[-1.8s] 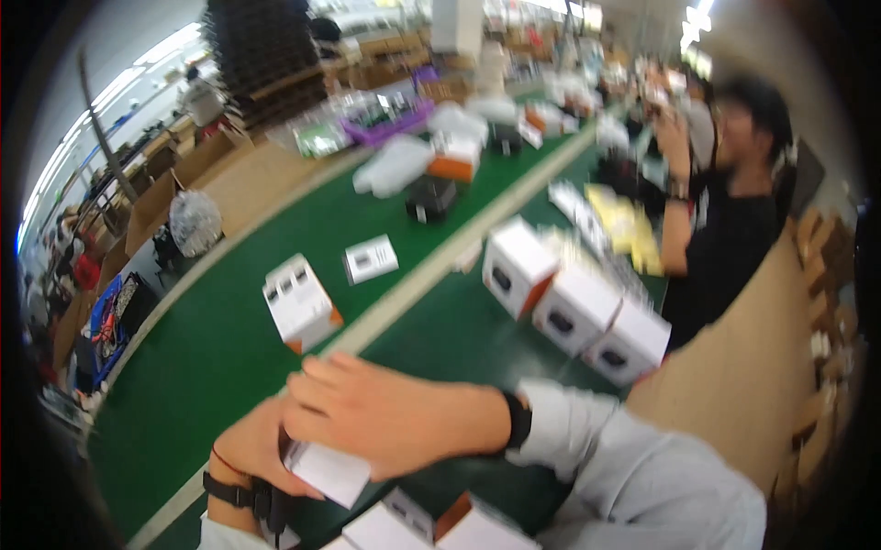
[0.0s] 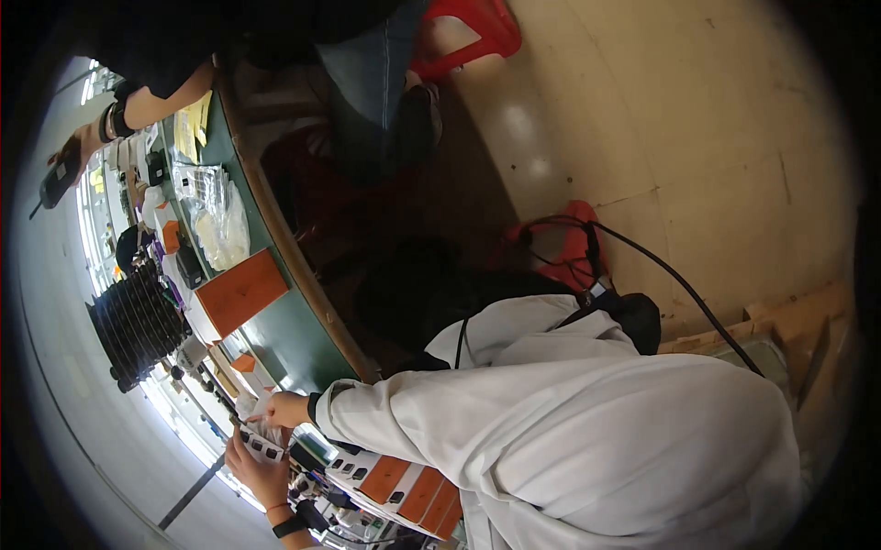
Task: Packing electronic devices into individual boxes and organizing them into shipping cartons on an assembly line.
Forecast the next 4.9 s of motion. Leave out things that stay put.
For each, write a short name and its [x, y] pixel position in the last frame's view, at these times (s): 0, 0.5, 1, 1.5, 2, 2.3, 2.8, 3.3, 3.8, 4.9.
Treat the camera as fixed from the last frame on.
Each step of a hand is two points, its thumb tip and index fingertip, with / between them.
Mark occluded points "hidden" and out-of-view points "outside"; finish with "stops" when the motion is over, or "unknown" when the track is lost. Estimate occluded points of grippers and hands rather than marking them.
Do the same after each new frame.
white and orange product box: [262, 443] [272, 448] [275, 479] [291, 478] [301, 447] [315, 449] [310, 449] [309, 451] [314, 436] [304, 433]
white plastic bag: hidden [264, 406] [277, 390] [279, 393] [260, 380] [260, 380] [260, 380] [260, 380] [246, 366] [256, 420]
white instruction leaflet: hidden hidden hidden hidden [285, 405] [300, 423] [303, 416] [303, 419] [268, 415] [268, 415]
left hand: [279, 449]/[237, 427] [293, 450]/[246, 438] [276, 465]/[259, 456] [303, 465]/[283, 457] [306, 430]/[297, 434] [317, 428]/[306, 436] [315, 435]/[303, 435] [320, 439]/[303, 438] [309, 433]/[314, 446] [322, 420]/[307, 423]
right hand: [267, 425]/[274, 422] [269, 435]/[268, 379] [282, 404]/[253, 369] [277, 395]/[253, 398] [291, 399]/[284, 410] [314, 426]/[305, 422] [317, 424]/[305, 420] [302, 418]/[301, 415] [270, 364]/[249, 373] [237, 423]/[238, 429]

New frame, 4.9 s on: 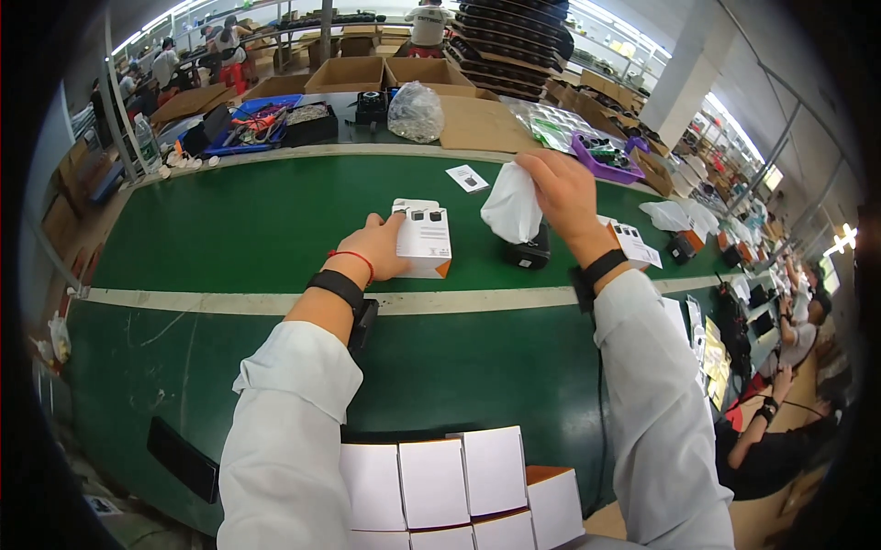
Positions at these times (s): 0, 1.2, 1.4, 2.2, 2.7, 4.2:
white and orange product box: [421, 241] [577, 235] stops
white and orange product box: [673, 316] [549, 283] [493, 253] [469, 292] [453, 310] [417, 186]
white plastic bag: [512, 203] [594, 202] stops
left hand: [411, 270]/[398, 217] [455, 286]/[467, 215] [470, 296]/[479, 218] [485, 328]/[478, 255] [459, 329]/[501, 265] [391, 212]/[431, 164]
right hand: [535, 173]/[525, 162] [557, 241]/[553, 250] [527, 221]/[492, 231] [503, 280]/[497, 250] [499, 325]/[502, 272] [467, 205]/[459, 204]

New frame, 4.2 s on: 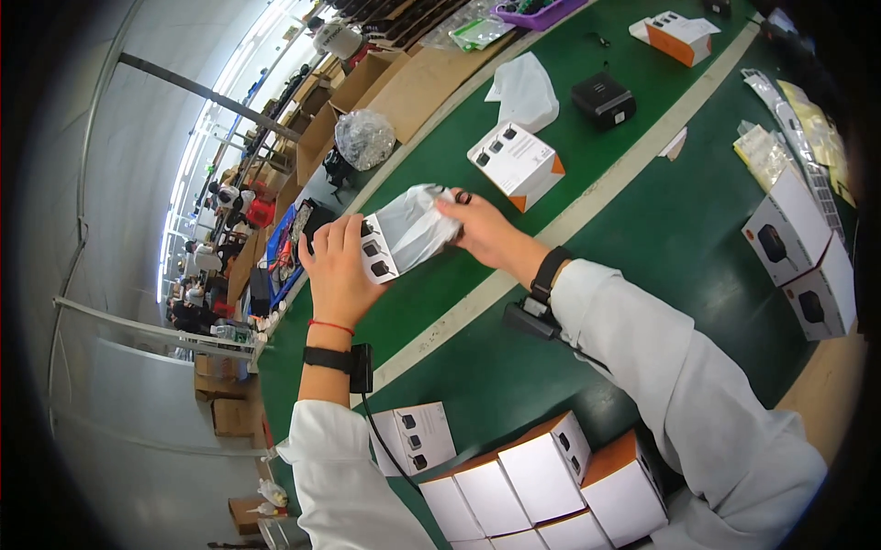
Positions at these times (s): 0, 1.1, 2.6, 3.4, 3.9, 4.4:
white and orange product box: [369, 250] [406, 292] [437, 260] stops
white and orange product box: [786, 231] [786, 231] [519, 303] [559, 269] [576, 280] [387, 269]
white plastic bag: [417, 224] [458, 188] [493, 119] stops
left hand: [382, 272]/[365, 219] [410, 269]/[367, 283] [517, 323]/[493, 243] [547, 330]/[510, 237] [536, 355]/[528, 259] [408, 281]/[381, 220]
right hand: [437, 201]/[434, 203] [403, 162]/[415, 155] [496, 274]/[559, 259] [570, 278]/[515, 299] [600, 351]/[587, 312] [422, 241]/[424, 223]

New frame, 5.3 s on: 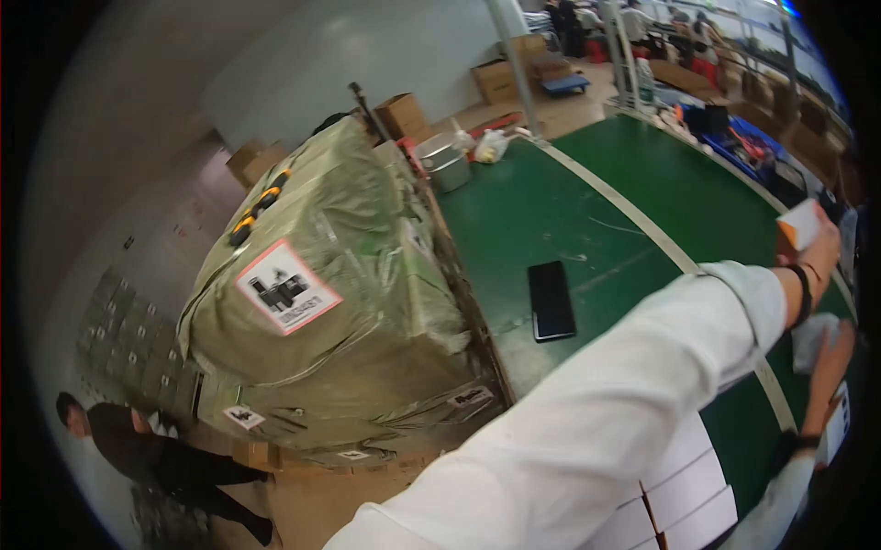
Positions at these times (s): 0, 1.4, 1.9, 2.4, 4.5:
white and orange product box: [800, 224] [803, 307] hidden hidden hidden
left hand: [790, 246]/[803, 244] [813, 318]/[799, 266] unknown

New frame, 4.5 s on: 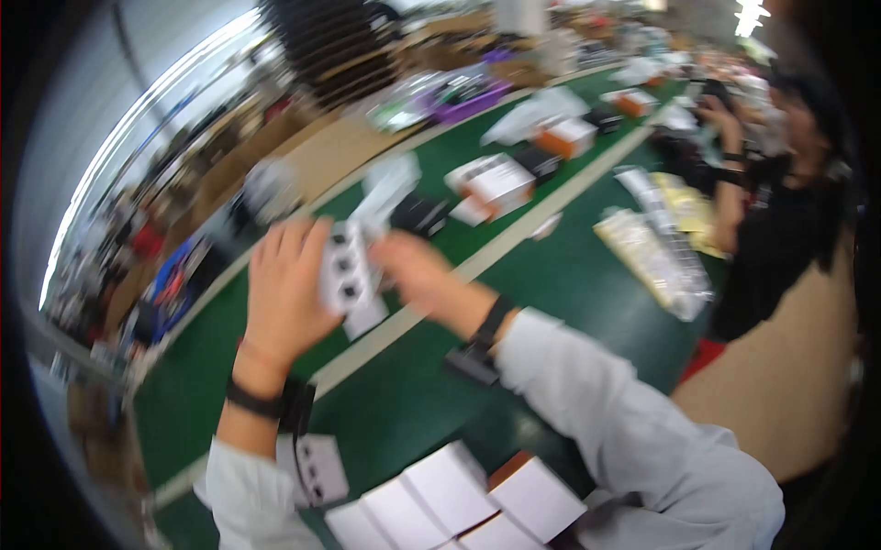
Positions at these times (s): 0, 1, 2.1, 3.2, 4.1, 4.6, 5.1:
white and orange product box: [347, 271] [217, 324] [221, 376] [231, 383] [218, 381] stops
white and orange product box: [537, 496] [537, 496] [537, 496] [537, 496] [417, 411] [355, 385] [349, 421]
white plastic bag: hidden [288, 291] [287, 256] stops
left hand: [336, 285]/[330, 225] [231, 354]/[196, 314] [233, 389]/[209, 343] [216, 378]/[193, 347] [358, 430]/[355, 377] [340, 423]/[335, 357] [335, 477]/[332, 377]
right hand: [373, 246]/[362, 255] [297, 321]/[291, 313] [260, 370]/[259, 358] [289, 441]/[263, 412] [420, 448]/[391, 363] [351, 426]/[355, 332] [361, 447]/[337, 423]

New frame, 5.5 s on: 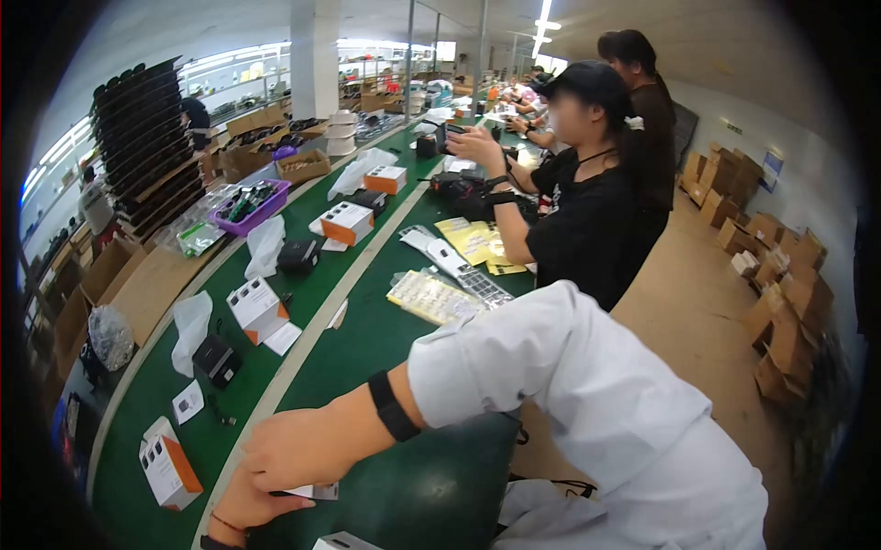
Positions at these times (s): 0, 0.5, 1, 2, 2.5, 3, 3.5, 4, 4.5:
white and orange product box: [306, 481] [324, 506] [307, 486] [126, 491] hidden hidden hidden hidden hidden
white plastic bag: hidden hidden [290, 494] [169, 498] [139, 494] [134, 485] [153, 500] [114, 485] [110, 484]
white instruction leaflet: hidden hidden hidden hidden hidden hidden hidden [130, 529] [129, 470]
left hand: [313, 517]/[296, 453] [325, 543]/[317, 489] [304, 539]/[274, 461] unknown
right hand: [306, 481]/[281, 477] [319, 493]/[283, 496] [390, 542]/[333, 493] [118, 452]/[119, 457] [123, 463]/[126, 463] [151, 504]/[142, 498] [121, 477]/[120, 470] [131, 480]/[121, 467] [139, 486]/[128, 457]

